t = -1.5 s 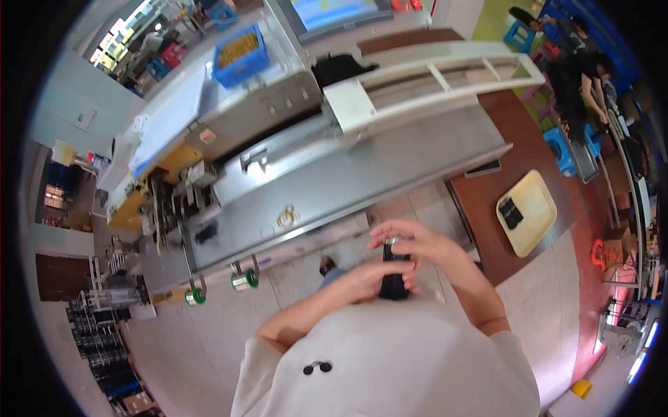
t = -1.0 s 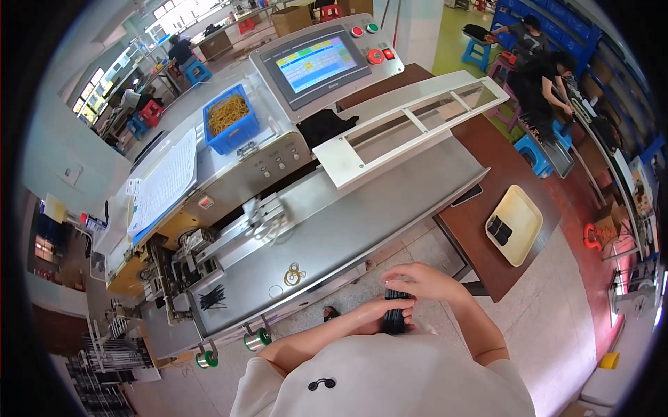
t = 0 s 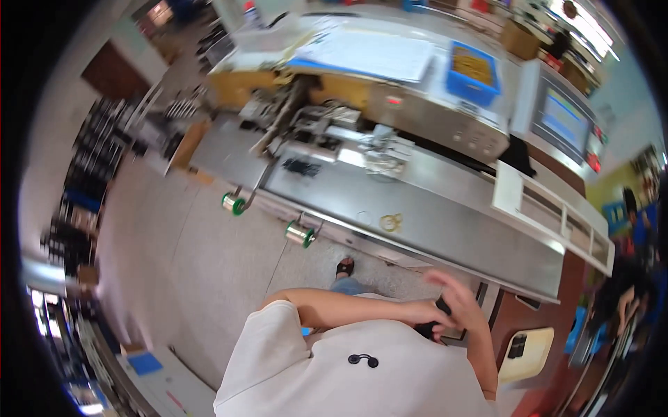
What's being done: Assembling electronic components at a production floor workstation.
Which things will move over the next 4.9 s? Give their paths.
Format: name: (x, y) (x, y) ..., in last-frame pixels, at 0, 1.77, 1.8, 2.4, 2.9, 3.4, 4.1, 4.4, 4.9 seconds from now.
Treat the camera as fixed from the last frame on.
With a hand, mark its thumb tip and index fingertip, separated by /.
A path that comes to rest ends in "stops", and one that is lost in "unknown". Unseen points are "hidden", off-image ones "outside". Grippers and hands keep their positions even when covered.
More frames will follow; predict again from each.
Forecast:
large bundle of black wires: (434, 321) (376, 234) (381, 236) (407, 295) (413, 292) (444, 289) (397, 307) (393, 312) (419, 290)
small bunch of black wires: (301, 167) (388, 209) (393, 211) hidden hidden hidden hidden hidden hidden
left hand: (457, 321)/(441, 327) (391, 216)/(401, 225) (396, 220)/(405, 228) (417, 304)/(416, 307) (426, 300)/(423, 305) (430, 311)/(428, 309) (415, 316)/(416, 316) (415, 316)/(415, 317) (434, 298)/(437, 302)
right hand: (444, 281)/(433, 273) (387, 230)/(398, 217) (391, 234)/(403, 220) (443, 279)/(430, 266) (434, 295)/(438, 270) (427, 291)/(424, 269) (408, 279)/(409, 251) (401, 282)/(398, 258) (447, 281)/(445, 265)

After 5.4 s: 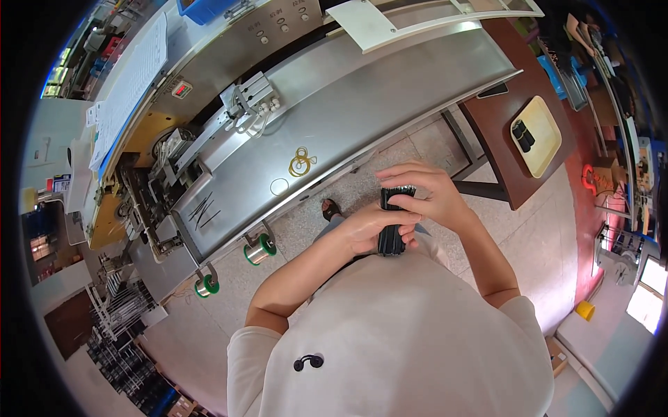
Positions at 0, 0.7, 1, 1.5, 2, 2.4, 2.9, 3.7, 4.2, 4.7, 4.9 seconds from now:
large bundle of black wires: (395, 221) (399, 220) (402, 208) (408, 203) (428, 207) (439, 211) (457, 213) (444, 230) (400, 201) (256, 290) (249, 291)
left hand: (418, 215)/(413, 220) (418, 221)/(416, 224) (419, 201)/(423, 198) (428, 199)/(430, 199) (449, 197)/(455, 204) (458, 206)/(462, 210) (469, 220)/(472, 226) (456, 232)/(457, 238) (414, 196)/(422, 193) (248, 279)/(244, 270) (241, 280)/(238, 271)
right hand: (399, 201)/(388, 184) (398, 208)/(397, 183) (403, 202)/(422, 193) (442, 173)/(446, 173) (472, 189)/(470, 189) (468, 190)/(471, 189) (473, 206)/(458, 192) (458, 196)/(438, 190) (404, 154)/(389, 130) (228, 219)/(211, 208) (212, 210)/(206, 206)

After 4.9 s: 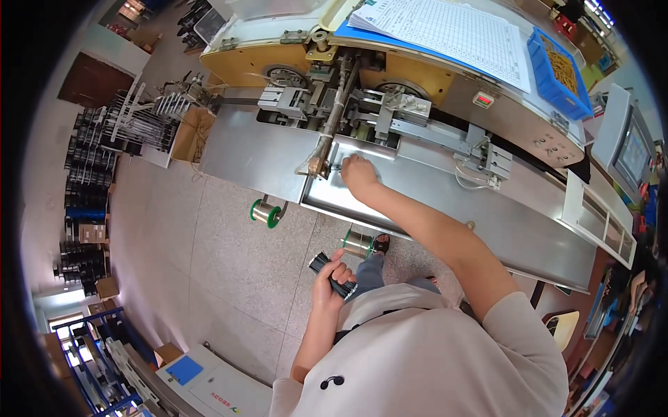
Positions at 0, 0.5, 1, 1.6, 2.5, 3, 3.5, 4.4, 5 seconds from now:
large bundle of black wires: (333, 275) (399, 216) (483, 300) (496, 354) (515, 344) (488, 346) (477, 346) (544, 357) (549, 342)
small bunch of black wires: (339, 167) (415, 193) hidden hidden hidden hidden hidden hidden hidden
left hand: (336, 261)/(340, 250) (410, 204)/(415, 198) (497, 301)/(495, 303) (501, 359)/(496, 358) (518, 356)/(517, 354) (492, 357)/(488, 358) (483, 357)/(479, 357) (535, 370)/(530, 366) (534, 352)/(536, 346)
right hand: (353, 173)/(351, 165) (419, 211)/(421, 211) (515, 317)/(519, 307) (511, 356)/(520, 340) (548, 351)/(553, 320) (520, 335)/(521, 311) (506, 340)/(504, 316) (551, 356)/(546, 355) (550, 345)/(547, 342)

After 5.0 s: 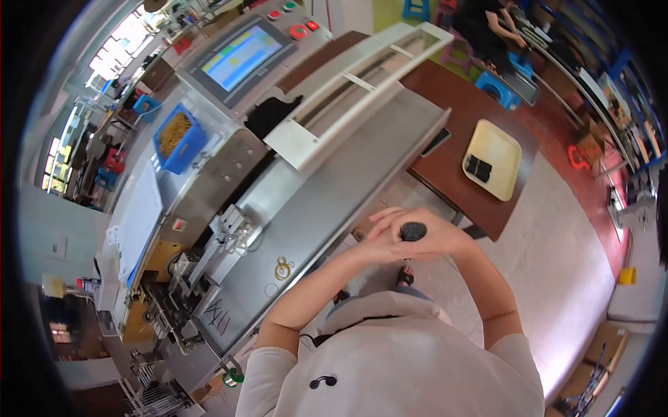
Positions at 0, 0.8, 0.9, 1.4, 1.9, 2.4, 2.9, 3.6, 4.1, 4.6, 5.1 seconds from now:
large bundle of black wires: (412, 232) (347, 221) (341, 220) (316, 215) (254, 333) (246, 319) (278, 281) (352, 269) (422, 254) (462, 206) (490, 167)
yellow rubber band: (283, 263) (283, 263) (283, 263) (283, 263) (283, 263) (281, 257) (300, 269) hidden hidden (475, 229) hidden
left hand: (421, 253)/(425, 241) (344, 203)/(342, 195) (342, 202)/(339, 194) (326, 215)/(326, 209) (250, 325)/(249, 321) (250, 310)/(250, 304) (286, 275)/(296, 264) (366, 269)/(376, 266) (435, 260)/(440, 259) (476, 253)/(471, 252) (502, 180)/(502, 182)
right hand: (395, 247)/(399, 242) (301, 236)/(293, 201) (307, 234)/(300, 201) (310, 221)/(305, 196) (301, 264)/(298, 258) (287, 260)/(292, 256) (310, 267)/(311, 266) (393, 250)/(391, 255) (454, 243)/(448, 225) (478, 232)/(478, 205) (510, 168)/(510, 154)

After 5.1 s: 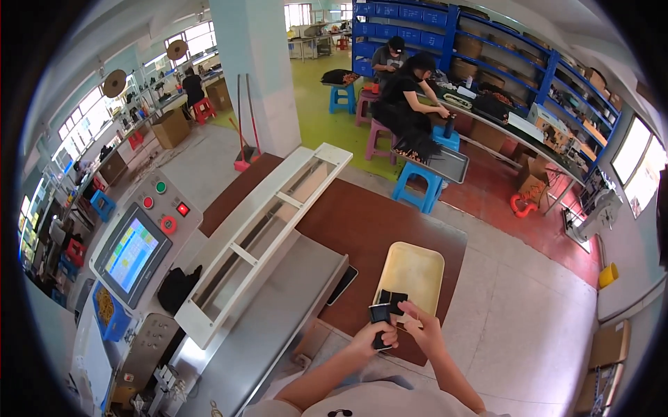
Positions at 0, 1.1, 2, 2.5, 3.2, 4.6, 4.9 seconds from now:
large bundle of black wires: (382, 326) (450, 344) (459, 315) (487, 302) (492, 309) stops
left hand: (398, 335)/(402, 333) (459, 343)/(455, 347) (468, 316)/(460, 309) (489, 314)/(485, 317) (497, 323)/(492, 330) (503, 324)/(493, 332) (503, 325)/(493, 333)
right hand: (404, 325)/(406, 305) (442, 338)/(433, 325) (475, 287)/(463, 282) (493, 292)/(486, 299) (497, 308)/(492, 314) (506, 306)/(482, 309) (507, 305)/(483, 312)

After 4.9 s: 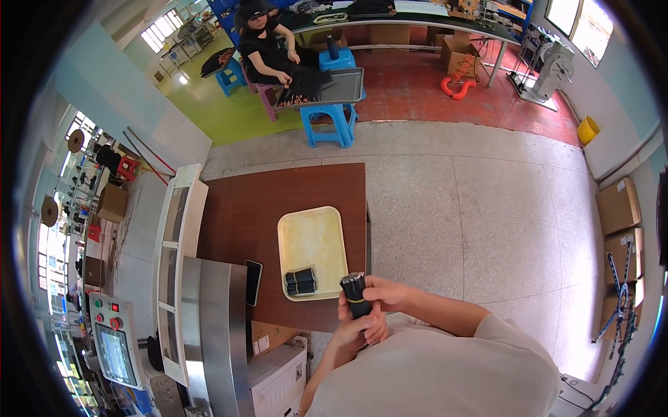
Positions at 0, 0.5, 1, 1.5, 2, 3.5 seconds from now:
large bundle of black wires: (357, 297) (356, 298) (352, 304) (336, 265) (303, 264) (309, 264)
yellow rubber band: (357, 300) (355, 303) (351, 303) (332, 262) (302, 264) (300, 264)
left hand: (374, 317)/(371, 322) (371, 316)/(371, 324) (369, 313)/(368, 325) (325, 326)/(329, 318) (299, 339)/(305, 333) (299, 293)/(293, 286)
right hand: (368, 292)/(343, 302) (362, 299)/(340, 308) (361, 297)/(338, 312) (327, 265)/(331, 267) (306, 265)/(301, 254) (320, 271)/(317, 259)

